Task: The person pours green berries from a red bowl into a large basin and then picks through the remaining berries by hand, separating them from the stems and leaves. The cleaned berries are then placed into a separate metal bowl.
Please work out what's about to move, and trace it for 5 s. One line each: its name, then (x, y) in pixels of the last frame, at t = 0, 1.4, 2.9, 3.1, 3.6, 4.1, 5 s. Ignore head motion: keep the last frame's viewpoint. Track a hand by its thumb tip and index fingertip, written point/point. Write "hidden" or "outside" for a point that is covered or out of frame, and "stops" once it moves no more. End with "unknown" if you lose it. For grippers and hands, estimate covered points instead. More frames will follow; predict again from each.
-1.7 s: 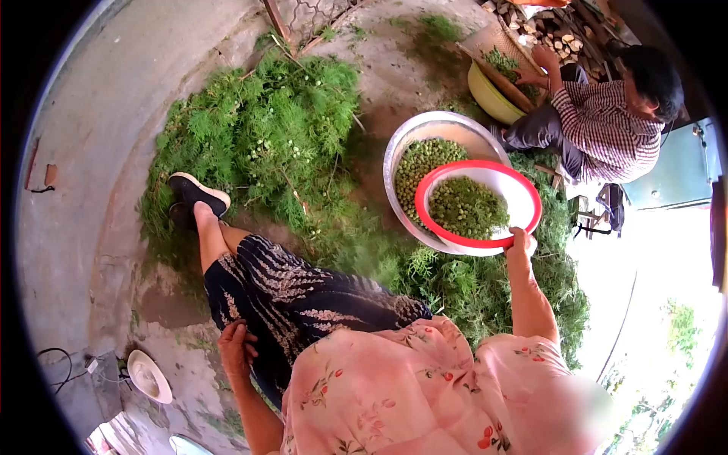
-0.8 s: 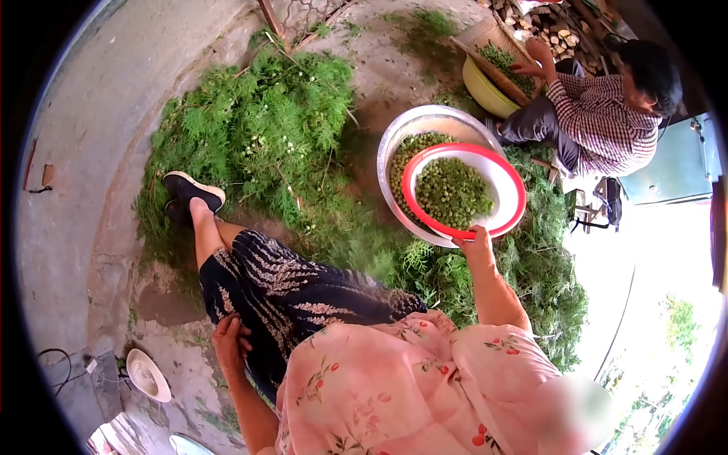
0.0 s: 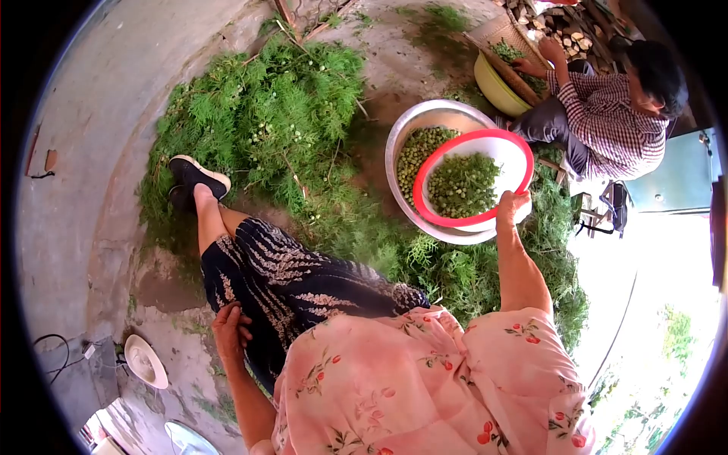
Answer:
white plastic bowl with red rim: (473, 177) (505, 173) (513, 174) (516, 169) (520, 165) (449, 164) (243, 278)
pile of green berries with leaf bits: (462, 185) (484, 179) (487, 180) (484, 170) (487, 163) (397, 173) (217, 328)
left hand: (235, 307)/(239, 302) (235, 305)/(238, 299) (234, 308)/(238, 302) (233, 304)/(237, 299) (232, 307)/(237, 301) (248, 286)/(251, 279) (184, 365)/(175, 355)
right hand: (511, 192)/(519, 187) (544, 180)/(562, 160) (553, 187)/(567, 161) (559, 186)/(576, 162) (567, 182)/(584, 166) (517, 183)/(528, 152) (294, 241)/(285, 218)

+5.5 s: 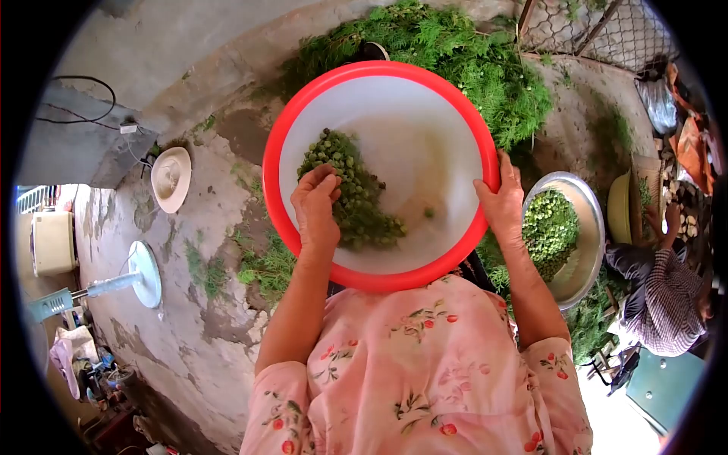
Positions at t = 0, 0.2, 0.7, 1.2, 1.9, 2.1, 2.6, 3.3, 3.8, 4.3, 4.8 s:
pile of green berries with leaf bits: (346, 191) (340, 187) (340, 187) (334, 183) (331, 182) (330, 179) stops
left hand: (330, 175)/(330, 165) (340, 179)/(340, 168) (341, 180)/(341, 172) (332, 179)/(332, 172) (351, 163)/(352, 156) (355, 172)/(356, 165) (373, 178)/(375, 165) (351, 165)/(350, 151) (348, 166)/(348, 149) (362, 171)/(364, 161) (378, 172)/(379, 170)
right hand: (487, 181)/(500, 150) (443, 179)/(438, 161) (414, 173)/(402, 165) (372, 188)/(360, 179) (388, 186)/(385, 173) (390, 174)/(389, 168) (391, 170)/(384, 164) (405, 159)/(404, 155) (401, 164)/(399, 156) (406, 186)/(391, 175) (395, 176)/(392, 169)

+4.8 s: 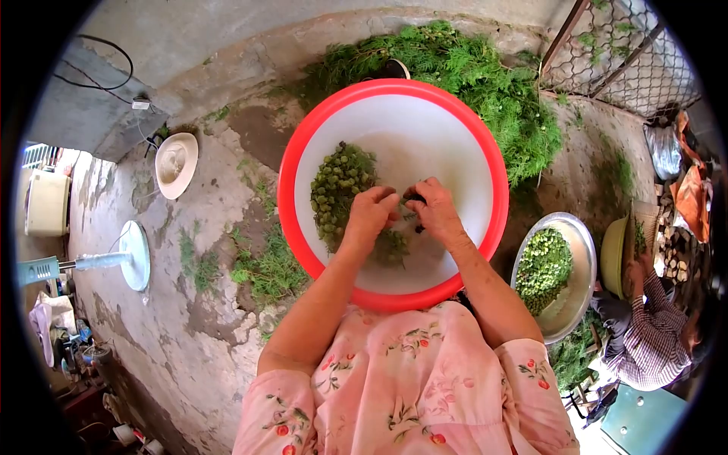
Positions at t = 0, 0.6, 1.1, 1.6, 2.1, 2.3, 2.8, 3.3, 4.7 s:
pile of green berries with leaf bits: (347, 196) (352, 196) (352, 196) (352, 196) (358, 207) (357, 200) (372, 210) (381, 206) (382, 203)
left hand: (397, 197)/(398, 195) (393, 190)/(395, 196) (394, 195)/(398, 194) (370, 186)/(374, 178) (334, 182)/(336, 176) (339, 183)/(340, 176) (338, 184)/(338, 178) (348, 187)/(351, 181) (387, 200)/(385, 190)
right hand: (411, 203)/(410, 195) (419, 193)/(414, 189) (419, 190)/(413, 191) (420, 194)/(417, 181) (408, 211)/(398, 200) (373, 241)/(360, 233) (419, 200)/(411, 185) (445, 178)/(436, 162) (414, 194)/(410, 194)

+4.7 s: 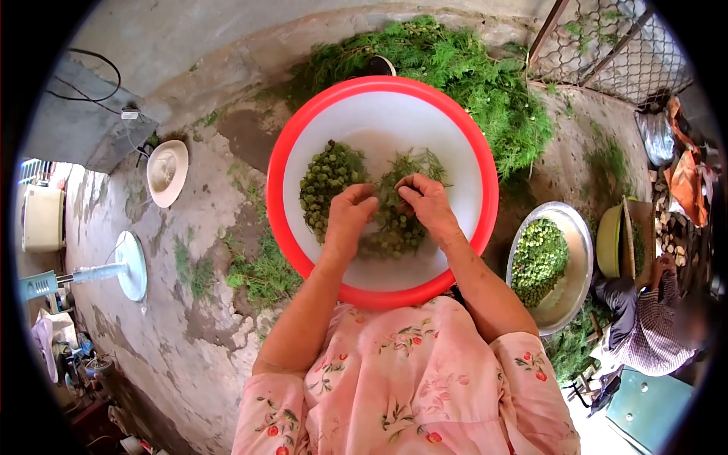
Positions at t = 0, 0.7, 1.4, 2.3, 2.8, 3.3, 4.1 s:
left hand: (374, 196)/(373, 187) (364, 194)/(367, 190) (365, 193)/(367, 188) (377, 195)/(377, 187) (377, 196)/(380, 198) (379, 203)/(382, 207) (357, 192)/(358, 180)
right hand: (402, 190)/(398, 189) (439, 175)/(437, 166) (407, 189)/(393, 169) (405, 182)/(394, 175) (409, 183)/(399, 172) (395, 199)/(392, 193) (415, 185)/(414, 170)

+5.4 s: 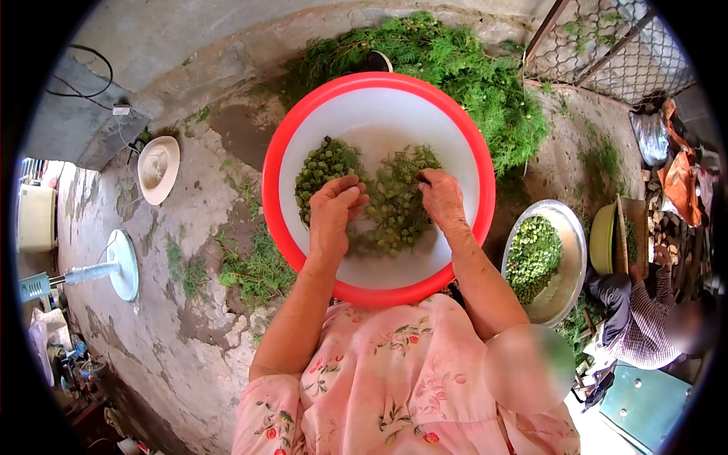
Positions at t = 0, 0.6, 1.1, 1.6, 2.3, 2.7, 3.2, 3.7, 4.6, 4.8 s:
left hand: (353, 187)/(356, 178) (351, 186)/(354, 176) (348, 184)/(351, 174) (345, 181)/(347, 173) (344, 182)/(347, 173) (343, 181)/(345, 173) (344, 179)/(344, 169) (374, 147)/(377, 138) (339, 152)/(341, 144) (317, 160)/(320, 152)
right hand: (422, 184)/(423, 181) (398, 197)/(388, 185) (380, 230)/(367, 219) (409, 194)/(402, 191) (378, 240)/(365, 237) (399, 198)/(394, 188) (440, 167)/(435, 160) (409, 186)/(406, 179) (409, 211)/(404, 208) (423, 172)/(420, 163)

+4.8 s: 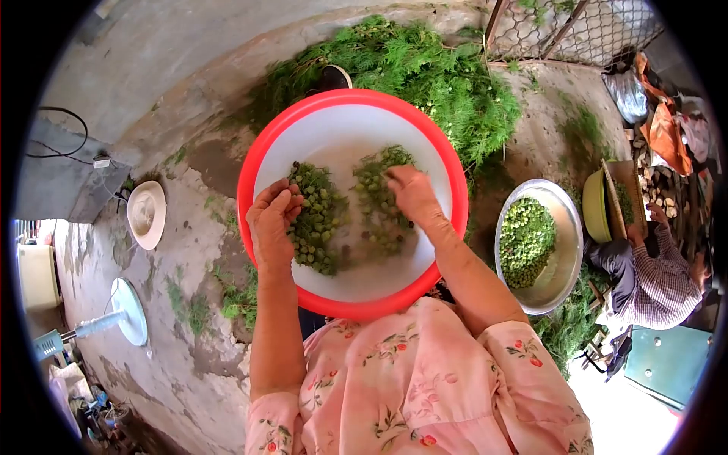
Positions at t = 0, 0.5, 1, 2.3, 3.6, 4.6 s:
left hand: (284, 190)/(286, 181) (289, 190)/(290, 183) (290, 192)/(291, 184) (290, 191)/(289, 182) (303, 187)/(299, 172) (304, 217)/(306, 205)
right hand: (392, 180)/(388, 172) (370, 229)/(358, 224) (366, 253)/(356, 251) (371, 235)/(373, 235) (381, 191)/(378, 180) (389, 194)/(387, 189)

